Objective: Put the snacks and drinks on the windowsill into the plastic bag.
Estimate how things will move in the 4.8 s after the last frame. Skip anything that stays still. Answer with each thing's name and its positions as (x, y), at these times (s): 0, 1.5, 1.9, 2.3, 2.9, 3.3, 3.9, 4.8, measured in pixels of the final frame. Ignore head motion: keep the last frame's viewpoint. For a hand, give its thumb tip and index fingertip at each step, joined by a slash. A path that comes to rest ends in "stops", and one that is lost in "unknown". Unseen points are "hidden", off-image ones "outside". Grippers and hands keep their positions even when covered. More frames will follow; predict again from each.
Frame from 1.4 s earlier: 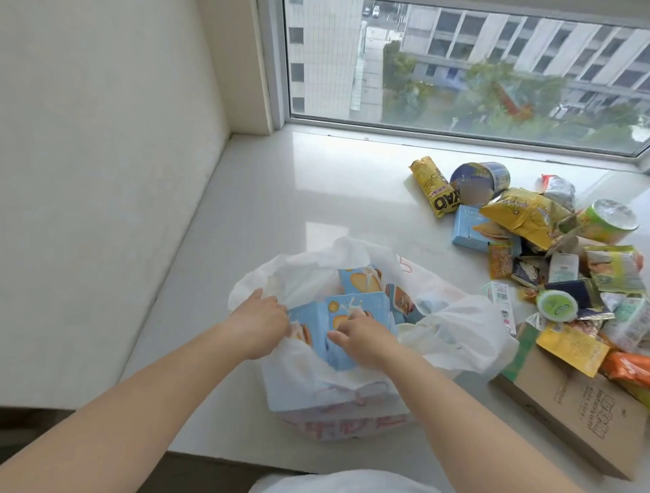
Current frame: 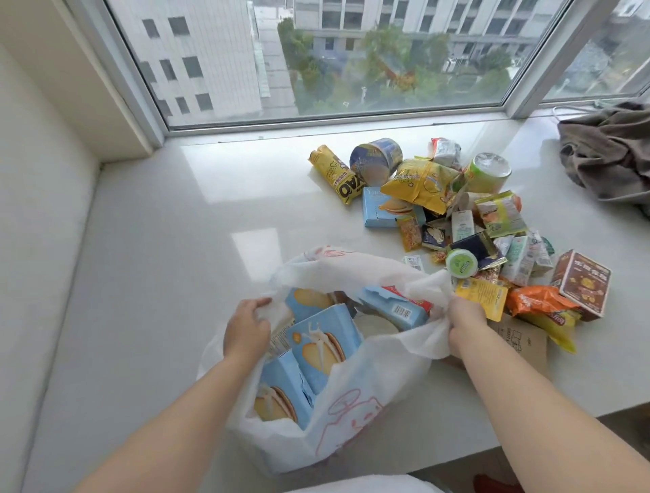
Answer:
white plastic bag: (335, 356) (312, 328) stops
flat yellow snack packet: (481, 297) (466, 299) (460, 309) (484, 274) (457, 269) (456, 270) (493, 233) (347, 303)
navy blue sachet: (474, 249) (480, 250) (469, 272) (458, 246) (438, 234) (437, 243) (407, 214) (305, 322)
left hand: (259, 323)/(268, 300) (492, 260)/(477, 228) (464, 274)/(461, 264) (453, 250)/(450, 246) (438, 238)/(432, 235) (439, 248)/(430, 248) (428, 229)/(427, 220) (297, 351)/(298, 345)
right hand: (440, 302)/(434, 301) (470, 295)/(482, 262) (468, 310)/(467, 285) (487, 280)/(492, 271) (462, 268)/(471, 275) (459, 270)/(465, 273) (483, 234)/(485, 237) (378, 315)/(362, 295)

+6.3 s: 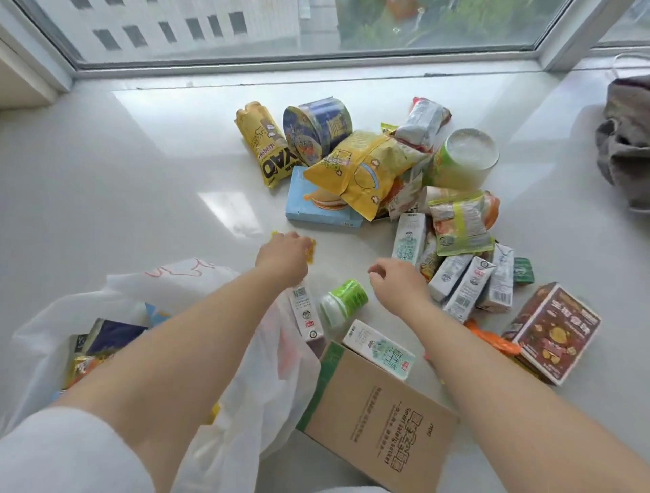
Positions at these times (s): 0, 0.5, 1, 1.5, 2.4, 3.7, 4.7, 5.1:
small clear orange snack packet: (300, 249) (303, 255) (333, 264) (381, 219) (381, 249) (429, 223) (381, 219) (325, 217)
beige printed snack pouch: (405, 193) (398, 198) (382, 209) (429, 221) (417, 227) (460, 246) (438, 244) (408, 251)
left hand: (294, 257)/(309, 240) (297, 251)/(300, 238) (339, 256)/(331, 247) (390, 216)/(375, 219) (393, 247)/(379, 246) (432, 226)/(423, 214) (396, 221)/(384, 219) (341, 233)/(311, 193)
right hand: (375, 269)/(369, 269) (415, 206)/(404, 172) (390, 204)/(380, 190) (449, 228)/(436, 222) (420, 224)/(419, 213) (456, 235)/(473, 226) (434, 237)/(442, 236) (399, 248)/(400, 246)

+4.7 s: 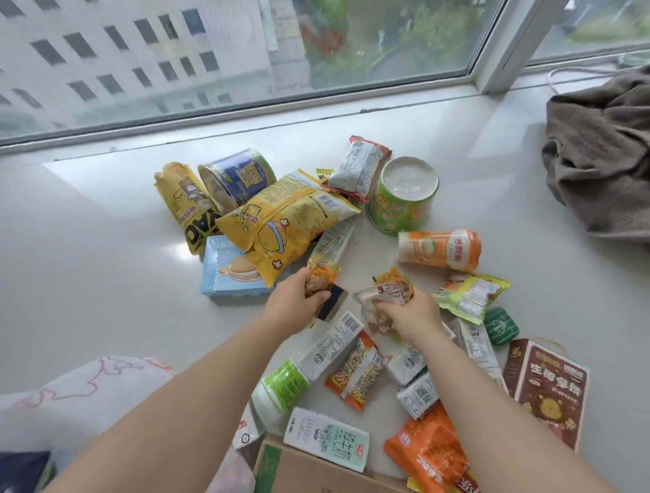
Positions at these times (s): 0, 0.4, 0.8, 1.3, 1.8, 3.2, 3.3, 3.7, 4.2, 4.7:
white plastic bag: (91, 417) (91, 417) (91, 417) (91, 417) (91, 417) (189, 429) (198, 416) (181, 430) (119, 422) (119, 422)
small clear orange snack packet: (321, 278) (219, 321) outside outside outside hidden hidden hidden hidden hidden
beige printed snack pouch: (380, 308) (316, 357) outside outside outside outside outside outside outside outside
left hand: (329, 288)/(317, 286) (234, 340)/(198, 291) outside outside outside/(2, 478) outside outside outside outside outside/(353, 484)
right hand: (375, 300)/(384, 298) (307, 350)/(311, 345) outside outside outside/(29, 481) outside outside outside outside outside/(390, 473)

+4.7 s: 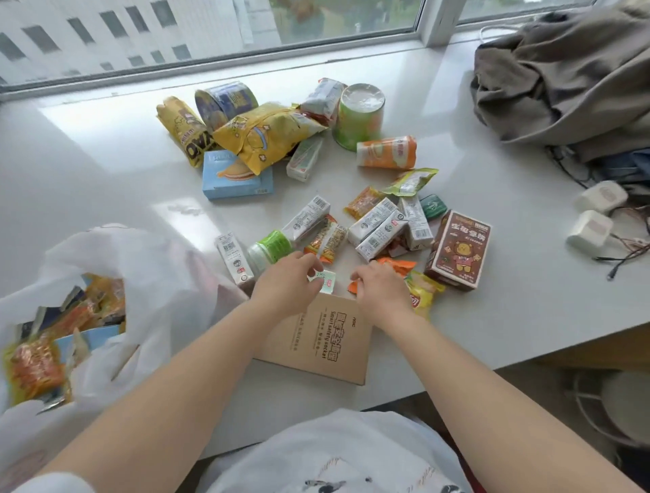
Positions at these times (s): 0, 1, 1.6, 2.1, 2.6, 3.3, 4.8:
bright orange snack bag: (391, 268) (389, 273) (403, 242) (407, 245) (468, 175) (438, 163) (17, 246)
orange-edged nut packet: (326, 239) (339, 223) (367, 190) (368, 195) (418, 166) (424, 185) outside
lime green and clear snack packet: (410, 182) (410, 182) (410, 182) (410, 182) (423, 165) (408, 173) outside
left hand: (320, 275)/(321, 268) (345, 236)/(329, 210) (376, 197)/(356, 193) (370, 206)/(362, 203) (423, 180)/(420, 160) (426, 193)/(417, 184) (12, 301)/outside
right hand: (357, 281)/(347, 273) (408, 268)/(402, 257) (416, 238)/(402, 226) (416, 244)/(416, 234) (468, 185)/(473, 183) (431, 167)/(433, 181) (11, 279)/(45, 288)

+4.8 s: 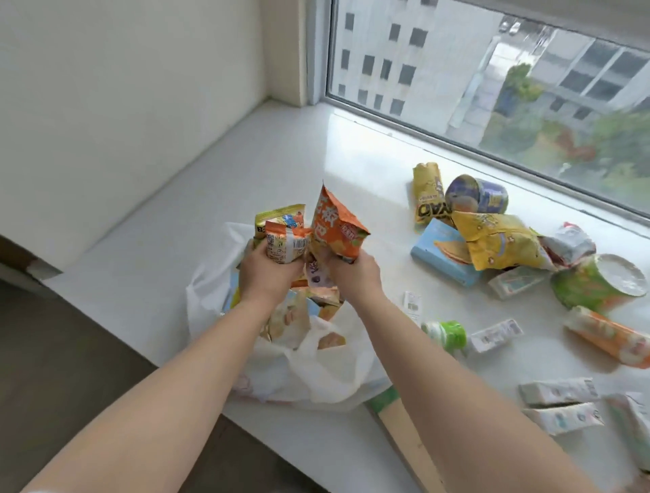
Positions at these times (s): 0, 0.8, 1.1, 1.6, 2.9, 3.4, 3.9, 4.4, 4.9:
white plastic bag: (289, 325) (289, 325) (289, 325) (289, 325) (289, 325) (289, 325) (289, 325) (289, 325) (331, 334)
bright orange snack bag: (338, 226) (346, 294) stops
orange-edged nut packet: (287, 243) (305, 275) hidden hidden hidden hidden hidden hidden hidden
lime green and clear snack packet: (278, 219) (288, 263) (284, 247) (284, 247) (284, 247) hidden hidden hidden hidden
large yellow chip bag: (500, 242) (500, 242) (500, 242) (513, 236) (553, 176) (322, 210) (275, 305) (198, 261) (198, 261)
red and silver snack bag: (567, 244) (567, 244) (567, 244) (567, 244) (604, 249) (431, 238) (356, 280) (328, 242) (279, 268)
left hand: (306, 254)/(291, 236) (326, 300)/(292, 267) (392, 252)/(376, 222) (506, 253)/(497, 232) (505, 187)/(476, 154) (307, 226)/(272, 192) (280, 304)/(312, 273) (277, 247)/(278, 239) (250, 224)/(252, 239)
right hand: (323, 245)/(327, 261) (356, 312)/(371, 291) (413, 245)/(410, 241) (538, 263)/(526, 260) (567, 266)/(571, 262) (403, 286)/(408, 261) (366, 331)/(383, 298) (337, 281)/(358, 250) (289, 280)/(299, 260)

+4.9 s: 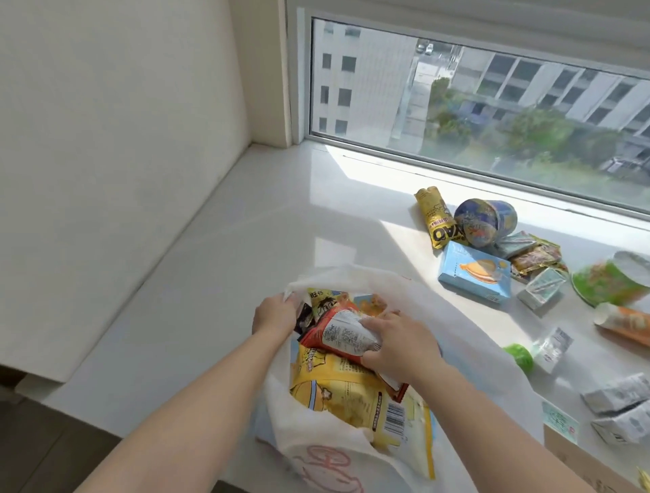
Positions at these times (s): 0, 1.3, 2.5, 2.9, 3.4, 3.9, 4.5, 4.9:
white plastic bag: (391, 386) (376, 310) (317, 306) stops
red and silver snack bag: (348, 335) (338, 267) stops
long yellow YAO snack bag: (438, 218) (438, 218) (438, 218) (438, 218) (438, 218) (438, 218) (437, 213) (444, 237)
yellow-green cartoon candy packet: (540, 255) (540, 255) (540, 255) (543, 251) (541, 264) (526, 255) (495, 275) (498, 269)
small amber snack packet: (531, 261) (531, 261) (531, 261) (534, 260) (522, 273) (471, 223) (447, 214) (452, 240)
left hand: (295, 289)/(297, 304) (288, 236)/(285, 259) (535, 259)/(524, 255) (536, 261)/(529, 254) (514, 276)/(512, 265) (477, 222)/(469, 224) (454, 218)/(424, 193) (458, 243)/(429, 229)
right hand: (361, 346)/(359, 319) (522, 315)/(519, 306) (572, 277)/(560, 274) (564, 255)/(548, 238) (535, 268)/(552, 261) (527, 254)/(536, 252) (491, 267)/(503, 269) (501, 267)/(512, 265)

